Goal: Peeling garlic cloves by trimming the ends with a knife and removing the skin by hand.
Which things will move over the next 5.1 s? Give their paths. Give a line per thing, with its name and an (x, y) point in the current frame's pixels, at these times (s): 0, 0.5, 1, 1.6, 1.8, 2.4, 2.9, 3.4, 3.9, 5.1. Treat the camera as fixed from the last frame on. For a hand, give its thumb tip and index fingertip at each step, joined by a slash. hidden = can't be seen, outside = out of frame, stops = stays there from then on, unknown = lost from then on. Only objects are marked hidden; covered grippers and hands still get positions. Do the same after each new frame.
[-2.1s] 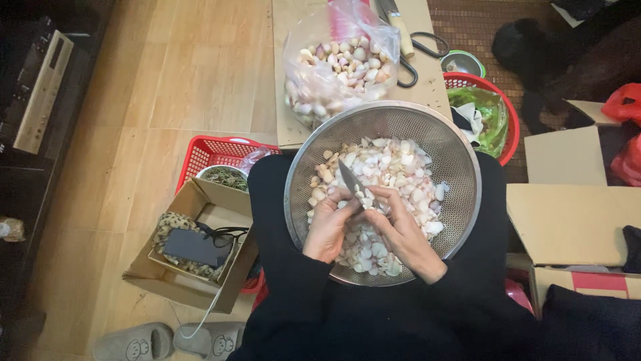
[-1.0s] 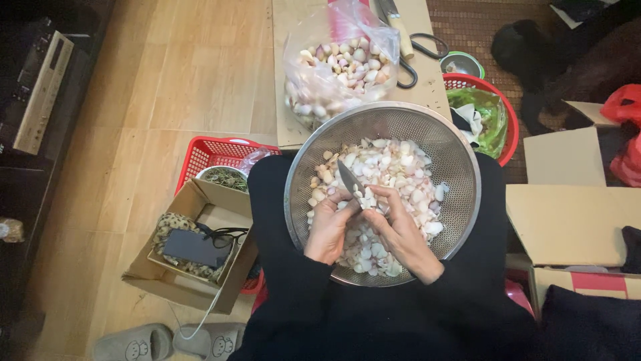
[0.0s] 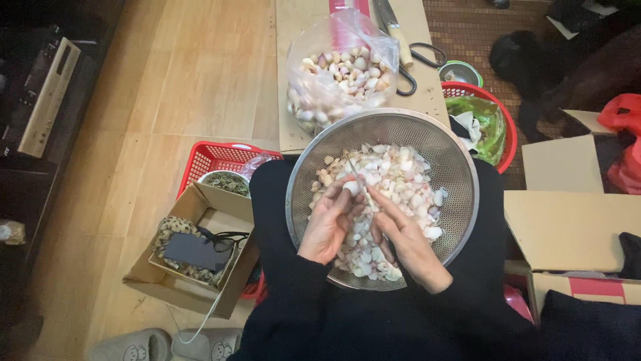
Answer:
small black-handled knife: (375, 209) (368, 204) (378, 195) (382, 197) (368, 208) (367, 212) (367, 206) (366, 209) (367, 200) (362, 204)
pale garlic clove: (352, 188) (348, 197) (370, 202) (376, 206) (355, 198) (352, 196) (357, 199) (352, 198) (364, 199) (358, 201)
white garlic clove: (336, 200) (335, 200) (349, 210) (353, 213) (337, 203) (332, 203) (336, 205) (333, 204) (342, 210) (336, 209)
left hand: (346, 191)/(351, 177) (354, 194)/(349, 182) (370, 206)/(370, 194) (380, 210)/(376, 197) (361, 198)/(350, 184) (357, 195)/(346, 185) (361, 198)/(352, 192) (359, 197)/(346, 189) (368, 203)/(359, 197) (359, 201)/(352, 197)
right hand: (377, 213)/(369, 188) (368, 219)/(365, 184) (383, 199)/(375, 180) (385, 196)/(376, 172) (376, 224)/(374, 195) (375, 224)/(372, 196) (378, 220)/(368, 191) (375, 224)/(368, 196) (377, 206)/(365, 190) (371, 211)/(362, 189)

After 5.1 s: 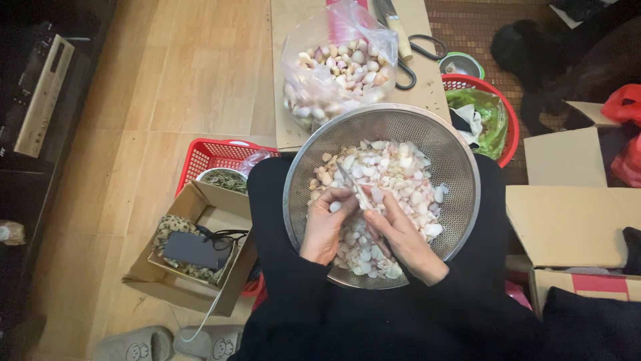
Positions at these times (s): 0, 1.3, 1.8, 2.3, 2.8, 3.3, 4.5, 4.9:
small black-handled knife: (362, 202) (362, 203) (358, 199) (363, 202) (359, 199) (358, 196) (381, 196) (358, 207)
white garlic clove: (335, 207) (333, 203) (334, 205) (331, 203) (333, 204) (336, 207) (343, 187) (339, 188)
left hand: (358, 198)/(351, 194) (359, 195)/(351, 189) (359, 196)/(351, 194) (353, 192)/(346, 189) (355, 195)/(348, 191) (358, 197)/(352, 195) (330, 180)/(339, 170) (340, 185)/(336, 180)
right hand: (370, 209)/(361, 187) (368, 214)/(361, 188) (367, 209)/(360, 187) (365, 210)/(364, 183) (367, 210)/(361, 184) (367, 206)/(363, 187) (385, 201)/(369, 169) (366, 216)/(365, 187)

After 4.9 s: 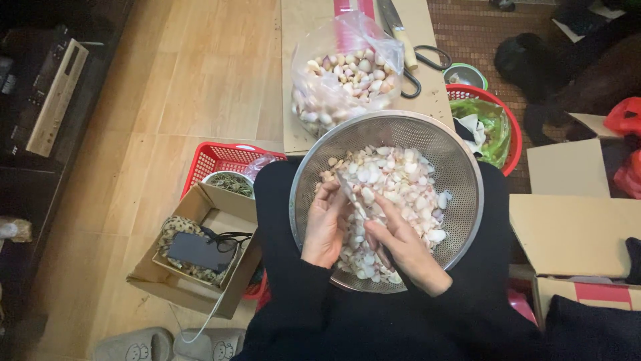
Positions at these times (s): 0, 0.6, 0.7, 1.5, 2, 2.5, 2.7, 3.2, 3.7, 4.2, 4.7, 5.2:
small black-handled knife: (362, 212) (377, 199) (369, 204) (375, 207) (365, 215) (365, 212) (363, 212) (364, 211) (359, 207) (372, 205) (362, 210) (360, 205)
white garlic clove: (343, 194) (366, 200) (356, 194) (362, 198) (350, 194) (350, 193) (350, 194) (351, 195) (347, 195) (364, 200) (352, 200) (353, 202)
left hand: (344, 190)/(340, 185) (368, 203)/(364, 193) (359, 196)/(352, 188) (365, 200)/(359, 196) (353, 195)/(345, 189) (351, 195)/(343, 189) (353, 195)/(346, 191) (351, 196)/(345, 192) (348, 195)/(341, 193) (365, 204)/(360, 201) (351, 196)/(344, 188) (357, 198)/(352, 194)
right hand: (369, 221)/(368, 193) (377, 195)/(374, 172) (371, 209)/(372, 181) (370, 201)/(367, 183) (370, 226)/(366, 195) (369, 220)/(361, 191) (373, 225)/(364, 197) (368, 214)/(360, 191) (367, 220)/(357, 191) (373, 201)/(362, 187) (367, 217)/(359, 189) (364, 212)/(359, 185)

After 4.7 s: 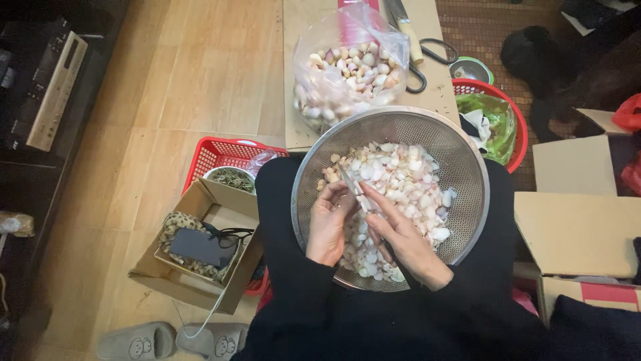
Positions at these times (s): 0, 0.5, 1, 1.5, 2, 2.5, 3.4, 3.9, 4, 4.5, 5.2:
small black-handled knife: (366, 208) (364, 203) (368, 205) (364, 203) (364, 205) (364, 196) (381, 198) (388, 198) (392, 200) (383, 203) (370, 203)
small garlic clove: hidden hidden hidden hidden hidden hidden hidden hidden hidden (357, 172) (358, 193)
left hand: (354, 193)/(347, 185) (361, 196)/(355, 192) (358, 195)/(352, 191) (357, 197)/(352, 194) (358, 196)/(353, 192) (361, 194)/(355, 192) (352, 78)/(358, 62) (345, 84)/(337, 72) (345, 63)/(345, 60) (361, 180)/(356, 170) (364, 193)/(357, 183)
right hand: (371, 215)/(363, 186) (368, 210)/(363, 182) (367, 205)/(366, 177) (370, 211)/(364, 183) (369, 213)/(363, 187) (370, 203)/(365, 182) (390, 203)/(372, 177) (396, 200)/(374, 183) (396, 202)/(374, 180) (384, 219)/(384, 171) (373, 209)/(373, 174)

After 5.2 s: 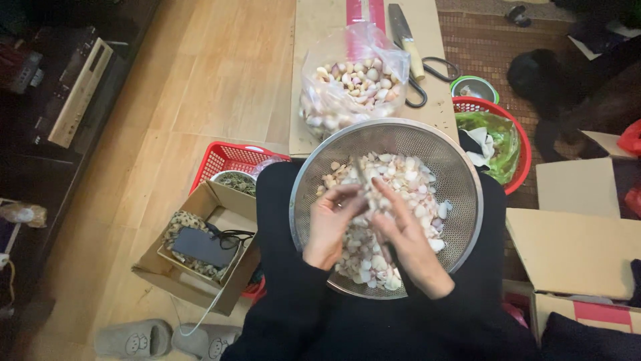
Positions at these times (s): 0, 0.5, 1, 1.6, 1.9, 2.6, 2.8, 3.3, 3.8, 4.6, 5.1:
small garlic clove: (362, 198) (362, 196) (365, 197) (365, 201) (363, 199) (366, 201) (372, 208) (365, 202) (363, 197) (366, 196) (362, 202)
left hand: (367, 198)/(360, 189) (362, 197)/(354, 188) (366, 199)/(357, 190) (366, 204)/(356, 196) (366, 203)/(357, 196) (366, 205)/(358, 200) (374, 210)/(366, 205) (364, 203)/(359, 199) (362, 201)/(357, 198) (361, 200)/(362, 196) (360, 203)/(358, 200)
right hand: (374, 212)/(376, 180) (373, 221)/(372, 189) (377, 220)/(371, 189) (375, 217)/(370, 191) (376, 221)/(369, 192) (378, 222)/(369, 194) (381, 213)/(370, 196) (378, 218)/(368, 194) (377, 216)/(366, 188) (377, 213)/(368, 185) (374, 212)/(372, 192)

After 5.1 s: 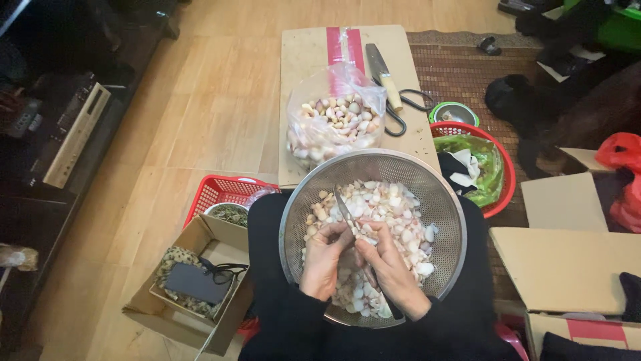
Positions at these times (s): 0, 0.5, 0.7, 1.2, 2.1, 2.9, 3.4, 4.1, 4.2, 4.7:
small black-handled knife: (358, 236) (392, 225) (395, 224) (386, 226) stops
left hand: (349, 232)/(348, 229) (358, 226)/(361, 211) (371, 140)/(372, 122) (374, 121)/(373, 101) (363, 127)/(359, 123) (360, 134)/(356, 125) (360, 134)/(356, 126) (352, 137)/(353, 131) stops
right hand: (361, 241)/(359, 221) (400, 224)/(379, 205) (405, 224)/(385, 220) (394, 227)/(374, 212) stops

